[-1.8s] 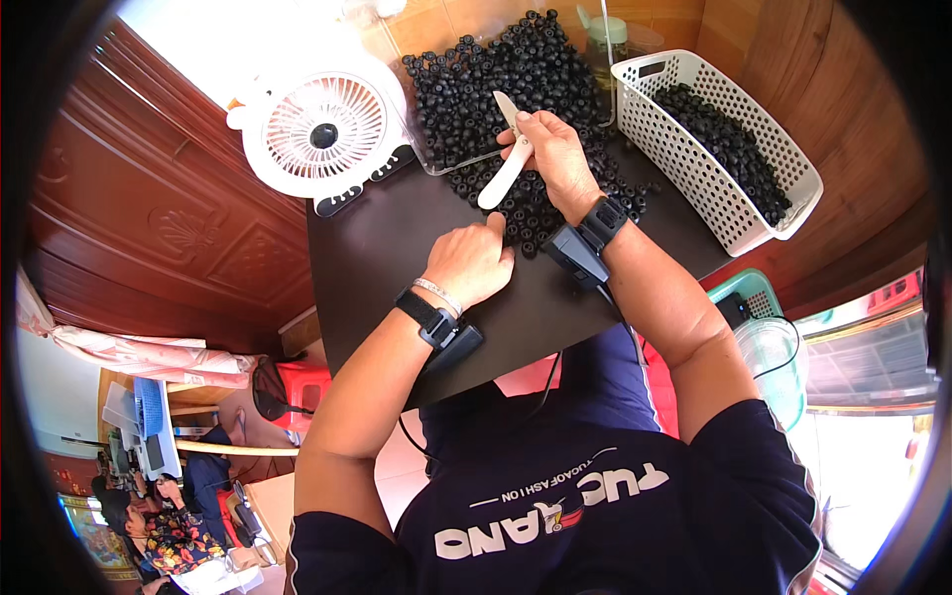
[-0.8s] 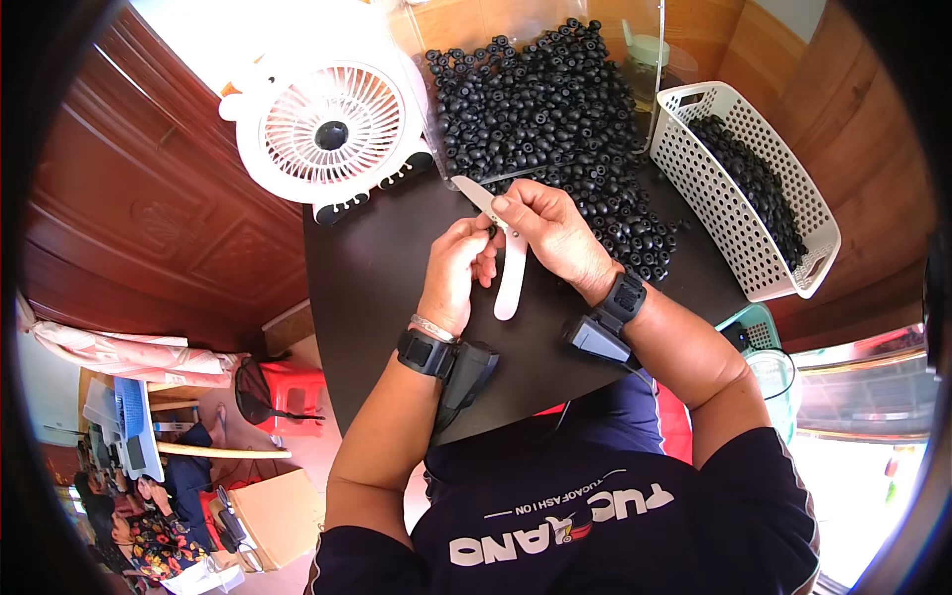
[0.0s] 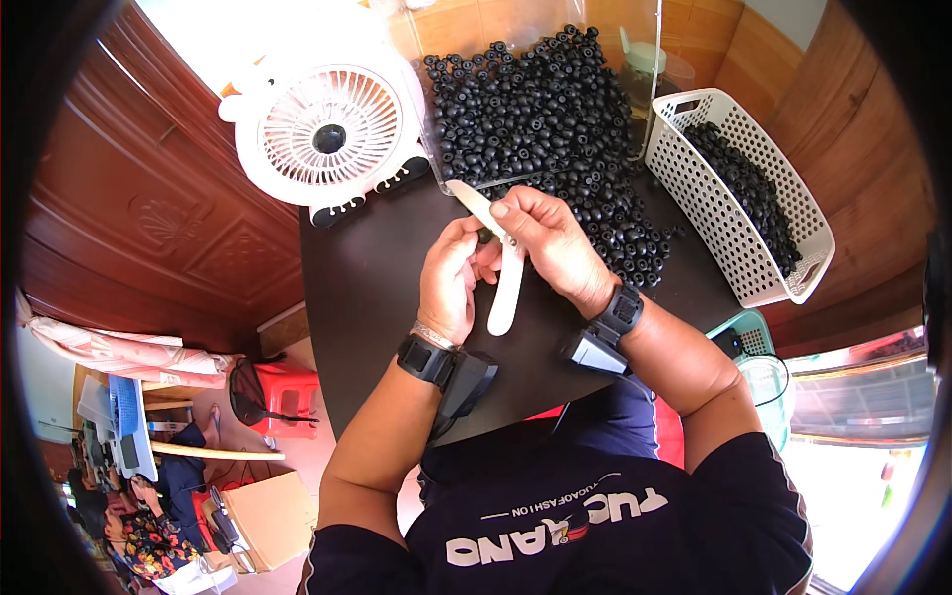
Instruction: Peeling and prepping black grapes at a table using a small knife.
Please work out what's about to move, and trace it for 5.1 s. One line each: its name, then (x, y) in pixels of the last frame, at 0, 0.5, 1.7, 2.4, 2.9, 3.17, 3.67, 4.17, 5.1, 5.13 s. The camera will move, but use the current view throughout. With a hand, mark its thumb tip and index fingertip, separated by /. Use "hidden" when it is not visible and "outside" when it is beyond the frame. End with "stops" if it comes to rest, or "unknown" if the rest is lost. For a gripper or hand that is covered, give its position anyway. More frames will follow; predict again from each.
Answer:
small white-handled knife: (512, 250) (519, 241) (512, 255) (507, 262) (502, 268) (501, 270) (508, 266) (506, 266) (500, 275) (499, 274)
black grape: (485, 235) (469, 231) (467, 240) (472, 245) (471, 250) (473, 253) (472, 250) (474, 253) stops
left hand: (467, 230)/(488, 219) (455, 228)/(479, 231) (447, 226)/(469, 249) (448, 229)/(471, 250) (448, 237)/(471, 256) (452, 241)/(484, 245) (448, 236)/(475, 260) (446, 238)/(474, 260) stops
right hand: (499, 206)/(499, 229) (507, 200)/(496, 221) (504, 209)/(475, 219) (491, 220)/(467, 232) (481, 233)/(466, 245) (480, 232)/(465, 244) (490, 222)/(472, 242) (489, 223)/(474, 245) (475, 235)/(471, 257) (475, 234)/(471, 256)

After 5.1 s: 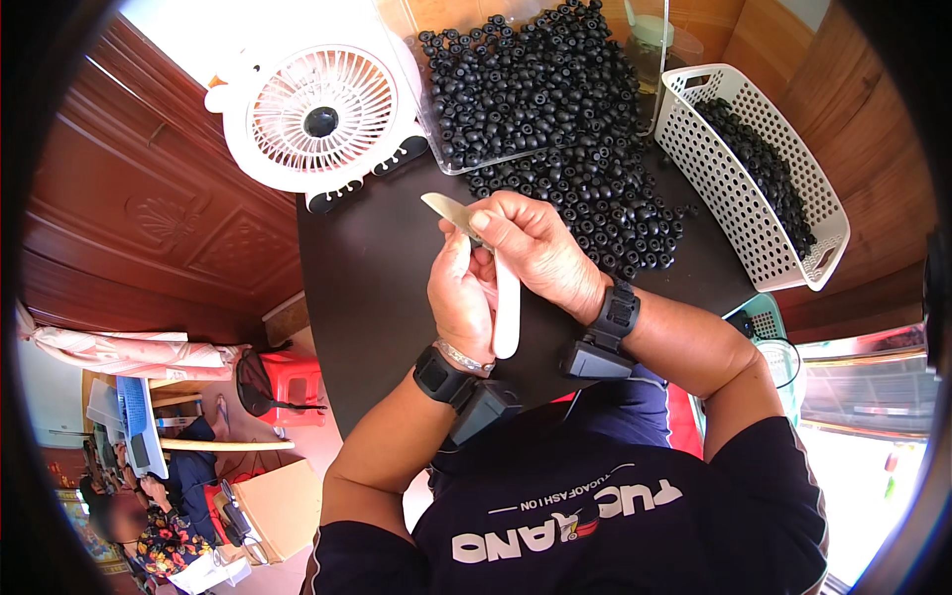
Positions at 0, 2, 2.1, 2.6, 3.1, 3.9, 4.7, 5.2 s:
small white-handled knife: (503, 257) hidden (574, 141) (583, 139) (565, 158) (527, 221) (490, 250) (500, 252)
black grape: hidden hidden hidden hidden (477, 197) (491, 207) (455, 208) (465, 214)
left hand: (445, 227)/(480, 236) (619, 62)/(632, 94) (538, 87)/(555, 115) (521, 241)/(521, 215) (478, 203)/(481, 201) (471, 204)/(500, 192) (436, 206)/(460, 198) (434, 203)/(466, 207)
right hand: (476, 215)/(473, 239) (563, 125)/(553, 131) (583, 106)/(571, 123) (595, 99)/(579, 111) (562, 115)/(552, 138) (511, 172)/(503, 197) (478, 240)/(490, 237) (486, 236)/(486, 232)

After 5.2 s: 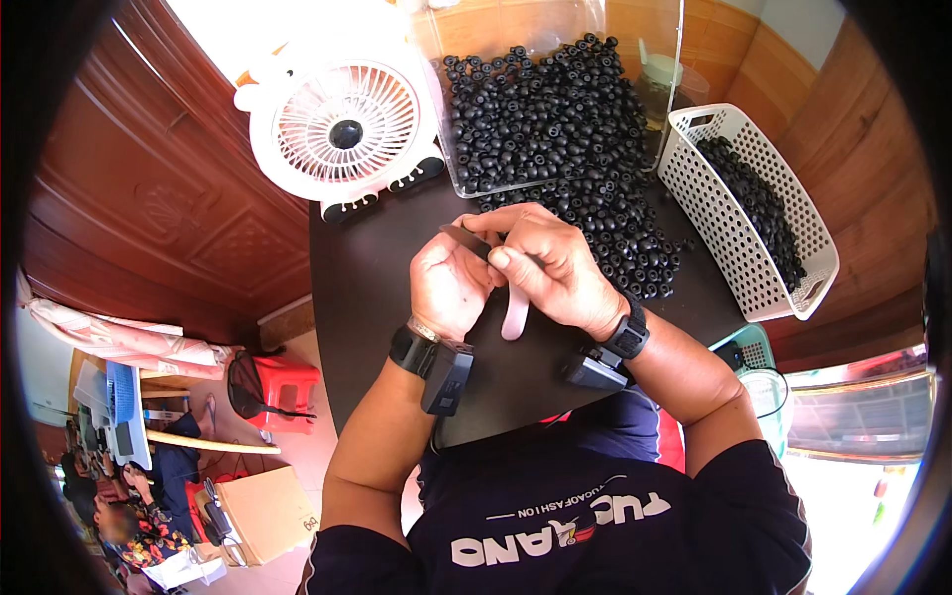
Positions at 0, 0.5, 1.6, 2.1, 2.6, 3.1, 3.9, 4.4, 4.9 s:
small white-handled knife: (510, 274) (524, 259) (519, 269) (525, 264) (522, 269) (524, 265) (521, 265) (504, 284) (550, 204)
black grape: (477, 236) (488, 243) (492, 248) (495, 246) (491, 250) (495, 250) (494, 249) (494, 207) (493, 152)
left hand: (448, 223)/(478, 229) (470, 225)/(493, 248) (470, 236)/(491, 256) (470, 234)/(495, 251) (473, 240)/(492, 259) (471, 236)/(493, 256) (475, 239)/(500, 249) (460, 236)/(493, 226) (490, 133)/(504, 179)
right hand: (499, 258)/(498, 254) (515, 213)/(485, 225) (503, 225)/(492, 244) (512, 216)/(500, 239) (506, 223)/(495, 245) (511, 219)/(499, 240) (507, 220)/(492, 241) (487, 255)/(467, 240) (565, 162)/(551, 181)

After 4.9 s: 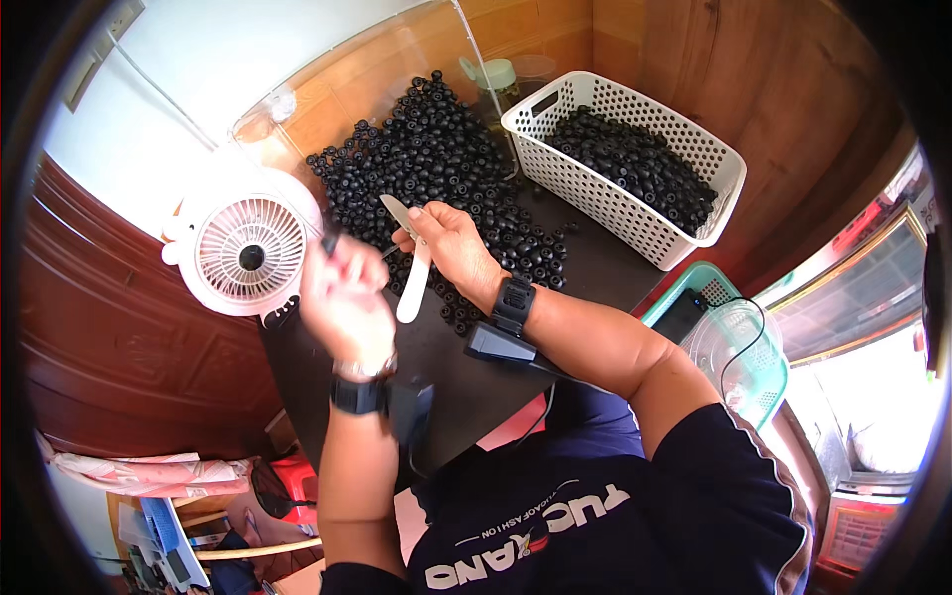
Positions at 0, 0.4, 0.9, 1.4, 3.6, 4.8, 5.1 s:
small white-handled knife: (421, 251) (433, 230) (439, 213) (432, 230) (393, 324) (403, 317) (405, 316)
left hand: (323, 229)/(347, 259) (531, 145)/(548, 160) (379, 287)/(378, 286) (416, 298)/(406, 287) (337, 299)/(360, 302) (357, 303)/(379, 315) (370, 300)/(386, 299)
right hand: (419, 210)/(414, 231) (436, 199)/(425, 212) (437, 178)/(427, 194) (421, 195)/(421, 215) (372, 300)/(360, 305) (376, 284)/(365, 296) (378, 284)/(369, 299)

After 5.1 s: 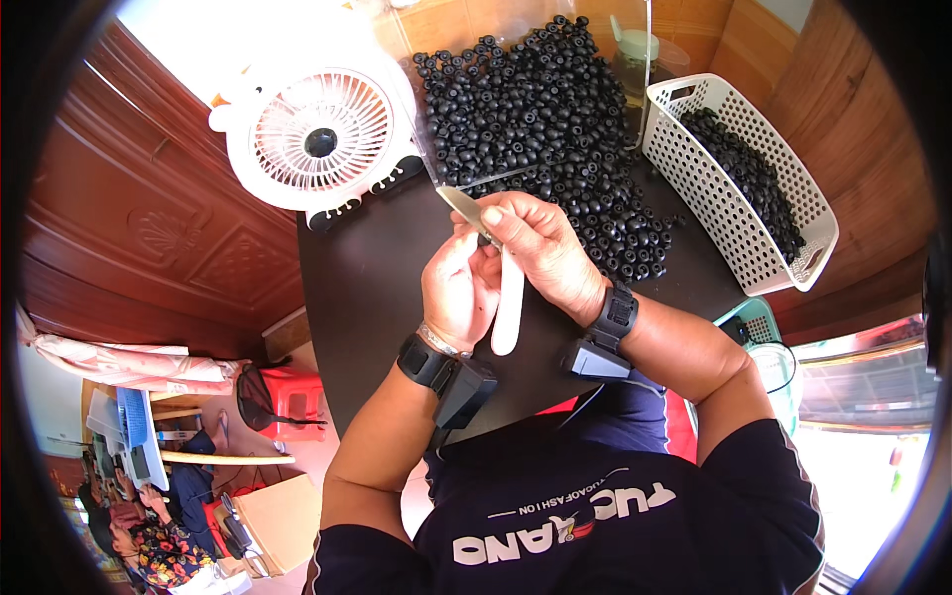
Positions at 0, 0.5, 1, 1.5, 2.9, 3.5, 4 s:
black grape: (482, 239) (476, 238) (481, 245) (478, 239) (481, 242) (483, 249) (455, 240)
left hand: (467, 225)/(488, 230) (453, 223)/(475, 244) (455, 227)/(481, 241) (463, 225)/(477, 250) (463, 232)/(480, 251) (469, 233)/(492, 251) (444, 227)/(465, 238)

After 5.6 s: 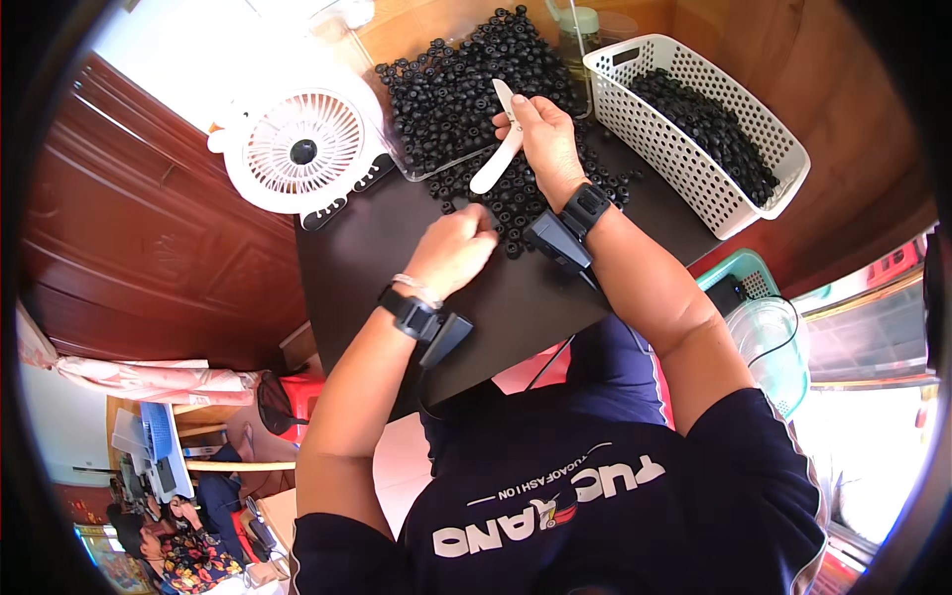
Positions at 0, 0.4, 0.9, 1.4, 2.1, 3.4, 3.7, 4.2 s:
small white-handled knife: (515, 135) (511, 140) (467, 205) (469, 209) (462, 213) (460, 219) (462, 223) (466, 215)
black grape: hidden hidden (445, 196) (441, 198) (435, 201) (433, 216) stops
left hand: (484, 231)/(478, 231) (483, 222)/(470, 220) (431, 196)/(449, 182) (447, 201)/(452, 200) (415, 200)/(438, 211) (411, 202)/(433, 227) (418, 207)/(438, 226) (417, 209)/(434, 226)
right hand: (517, 95)/(506, 114) (508, 101)/(501, 121) (448, 169)/(443, 193) (450, 174)/(447, 194) (443, 182)/(445, 204) (436, 183)/(420, 205) (434, 192)/(425, 209) (444, 175)/(431, 199)

